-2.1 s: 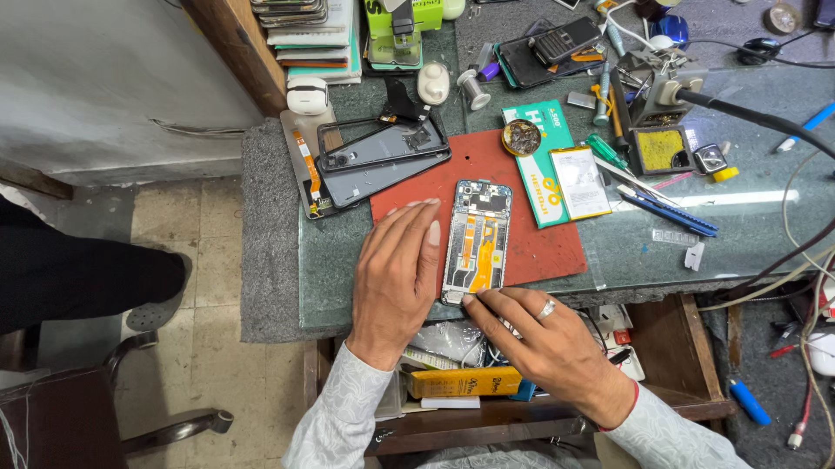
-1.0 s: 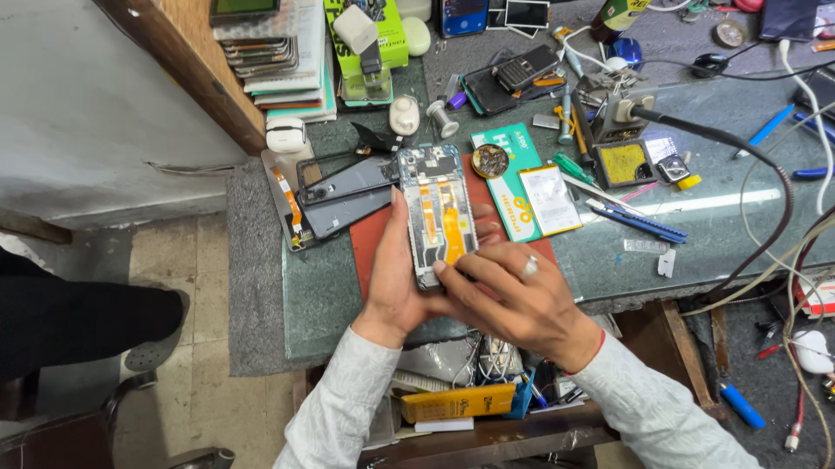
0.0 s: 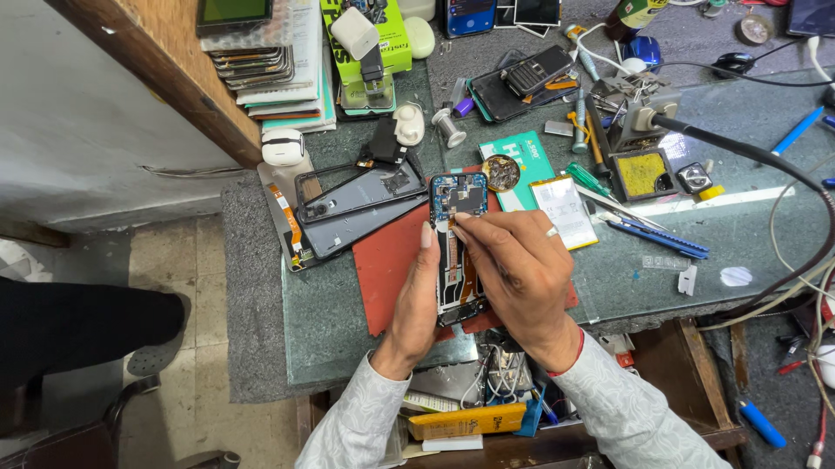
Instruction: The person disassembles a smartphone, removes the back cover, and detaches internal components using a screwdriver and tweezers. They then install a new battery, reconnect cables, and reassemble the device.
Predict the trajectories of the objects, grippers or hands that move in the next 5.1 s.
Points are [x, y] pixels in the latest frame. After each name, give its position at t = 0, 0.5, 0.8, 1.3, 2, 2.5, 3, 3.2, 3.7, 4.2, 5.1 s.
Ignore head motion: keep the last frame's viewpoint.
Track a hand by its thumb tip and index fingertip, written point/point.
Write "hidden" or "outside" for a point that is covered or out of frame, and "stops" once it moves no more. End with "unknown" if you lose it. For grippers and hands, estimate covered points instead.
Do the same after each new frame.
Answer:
open smartphone chassis with circuit board: [459, 248] [467, 252] [462, 249] [439, 237] [441, 234] [495, 191] [605, 152] [592, 159] [506, 194] [467, 237] [467, 263]
phone display panel with green backing: hidden hidden hidden hidden [412, 243] [432, 237] [464, 256] [476, 253] [481, 251] [475, 248] [475, 248]
left hand: [420, 235]/[466, 222] [431, 237]/[487, 240] [419, 235]/[471, 228] [389, 227]/[451, 203] [390, 231]/[440, 202] [390, 227]/[446, 203] [471, 270]/[459, 204] [468, 266]/[445, 199] [434, 249]/[428, 191] [425, 252]/[430, 213] [392, 244]/[394, 245]
right hand: [465, 234]/[464, 214] [475, 233]/[478, 222] [489, 240]/[490, 230] [465, 295]/[486, 251] [450, 316]/[454, 261] [498, 277]/[522, 219] [573, 242]/[601, 200] [566, 245]/[591, 203] [509, 279]/[528, 226] [548, 257]/[488, 232] [540, 276]/[517, 258]

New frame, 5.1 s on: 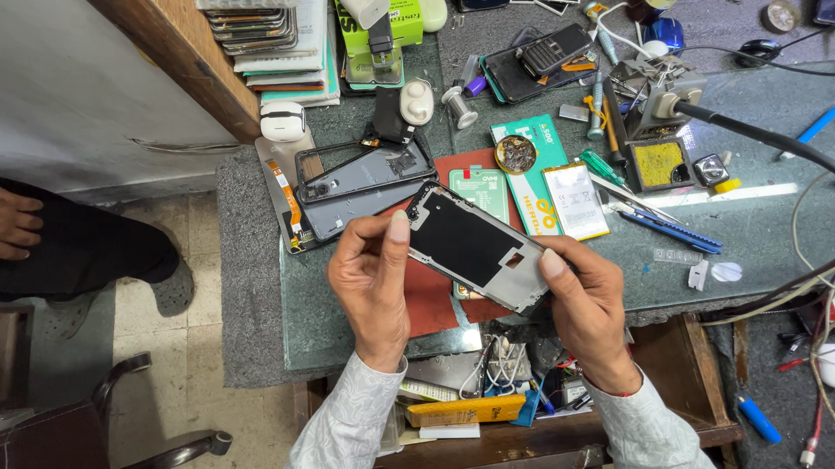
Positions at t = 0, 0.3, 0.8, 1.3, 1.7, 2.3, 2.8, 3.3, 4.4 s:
open smartphone chassis with circuit board: [476, 248] [484, 241] [484, 244] [497, 239] [460, 229] [438, 259] [448, 261] [446, 259] [439, 216]
phone display panel with green backing: [481, 229] [481, 229] [481, 229] [481, 229] [481, 229] [481, 229] [481, 229] [489, 233] [562, 172]
left hand: [401, 224]/[402, 226] [396, 229]/[412, 215] [406, 230]/[416, 232] [393, 225]/[419, 224] [415, 218]/[437, 194] [393, 237]/[413, 203] [402, 234]/[438, 207] [397, 239]/[418, 208] [385, 183]/[443, 160]
right hand: [552, 263]/[528, 244] [561, 251]/[535, 236] [561, 252]/[536, 239] [573, 245]/[548, 241] [527, 256]/[493, 233] [532, 279]/[527, 225] [559, 261]/[537, 221] [500, 250]/[499, 224] [581, 235]/[560, 162]

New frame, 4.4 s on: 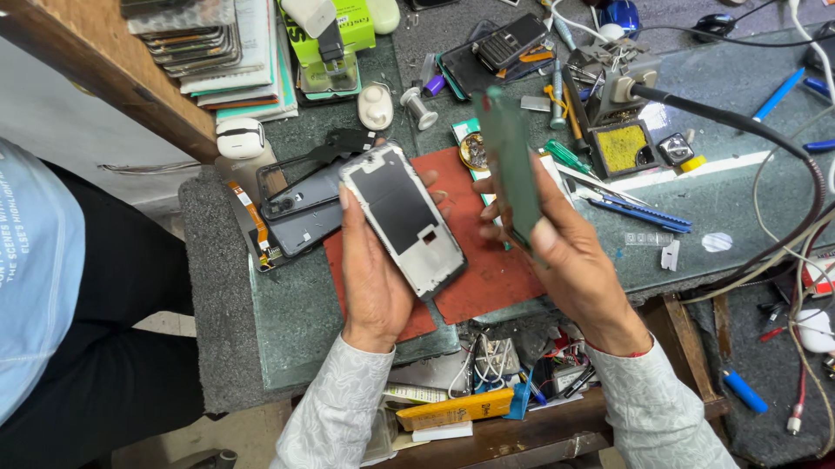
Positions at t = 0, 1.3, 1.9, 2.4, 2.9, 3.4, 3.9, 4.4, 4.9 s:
open smartphone chassis with circuit board: [403, 221] [437, 219] [439, 217] [443, 220] [443, 228] [448, 229] [451, 225] [449, 226] [444, 226]
phone display panel with green backing: [511, 169] [481, 208] [465, 214] [465, 217] [457, 221] [458, 223] [458, 218] [453, 218] [447, 221]
left hand: [343, 194]/[401, 164] [427, 237]/[408, 163] [454, 258]/[429, 171] [460, 262]/[433, 176] [450, 261]/[427, 165] [452, 262]/[426, 163] [452, 246]/[428, 167] [463, 273]/[419, 207] [469, 271]/[420, 200]
right hand: [539, 230]/[515, 156] [484, 281]/[495, 184] [470, 285]/[479, 188] [475, 289]/[480, 190] [476, 296]/[475, 206] [482, 298]/[471, 218] [473, 285]/[470, 217] [472, 283]/[465, 210] [478, 282]/[460, 218]

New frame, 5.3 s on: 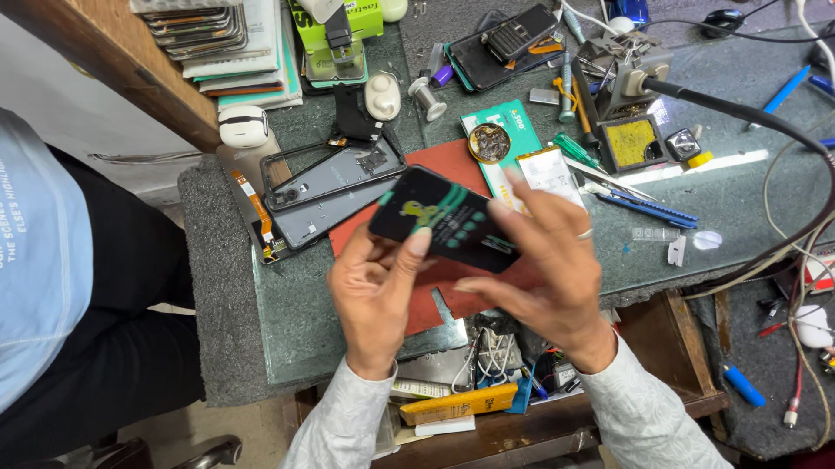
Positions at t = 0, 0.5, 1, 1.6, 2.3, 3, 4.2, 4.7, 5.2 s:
open smartphone chassis with circuit board: [446, 224] [447, 228] [427, 240] [445, 260] [450, 261] [451, 262] [466, 260] [472, 255] [448, 261]
left hand: [420, 237]/[413, 215] [390, 231]/[390, 187] [412, 232]/[402, 187] [434, 241]/[436, 191] [444, 244]/[432, 188] [445, 246]/[434, 191] [462, 248]/[458, 192] [471, 260]/[455, 190] [439, 241]/[432, 200]
right hand: [464, 282]/[502, 204] [510, 253]/[521, 234] [470, 300]/[455, 287] [476, 218]/[490, 162] [452, 230]/[457, 182] [449, 235]/[458, 183] [462, 230]/[468, 188] [475, 221]/[476, 166] [476, 221]/[464, 171]

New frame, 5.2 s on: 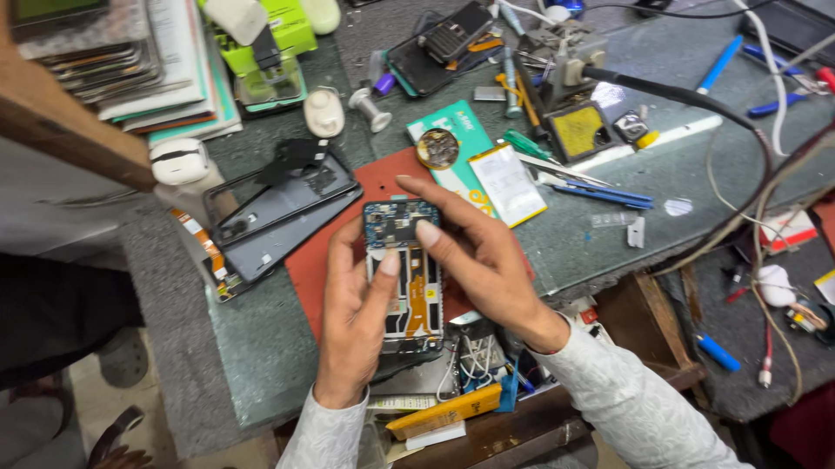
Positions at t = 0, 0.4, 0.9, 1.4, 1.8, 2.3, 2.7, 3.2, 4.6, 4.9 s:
open smartphone chassis with circuit board: [403, 278] [385, 259] [376, 255] [380, 259] [380, 261] [380, 261] [382, 261] [384, 261] [378, 258] [374, 259]
white phone battery with yellow edges: [508, 185] [508, 185] [507, 184] [509, 181] [480, 201] [472, 207] stops
left hand: [390, 258]/[380, 216] [362, 246]/[352, 205] [329, 237]/[350, 200] [383, 258]/[359, 202] [380, 256]/[364, 205] [381, 254]/[363, 207] [383, 255]/[366, 212] [388, 256]/[371, 220] [380, 254]/[355, 207] [379, 256]/[354, 207]
right hand: [424, 235]/[407, 183] [463, 200]/[458, 152] [512, 209]/[542, 162] [507, 209]/[532, 171] [513, 216]/[506, 199] [448, 257]/[451, 235] [417, 259]/[412, 243] [411, 267]/[413, 248] [436, 304]/[430, 263] [421, 310]/[415, 265]

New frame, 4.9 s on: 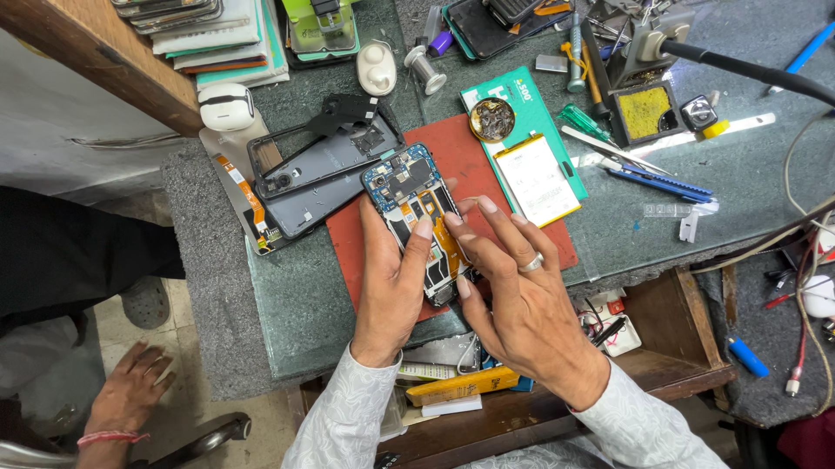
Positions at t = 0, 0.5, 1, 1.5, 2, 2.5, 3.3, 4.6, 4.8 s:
left hand: [426, 221]/[403, 167] [422, 216]/[397, 164] [423, 222]/[402, 171] [427, 222]/[403, 170] [430, 221]/[408, 173] [430, 221]/[409, 178] [433, 224]/[414, 180] [424, 228]/[404, 165] [412, 215]/[412, 167]
right hand: [464, 281]/[466, 234] [462, 296]/[469, 242] [461, 295]/[463, 244] [463, 290]/[462, 245] [467, 229]/[466, 204] [465, 230]/[454, 208] [477, 211]/[501, 180] [627, 198]/[664, 202] [640, 208]/[655, 207]

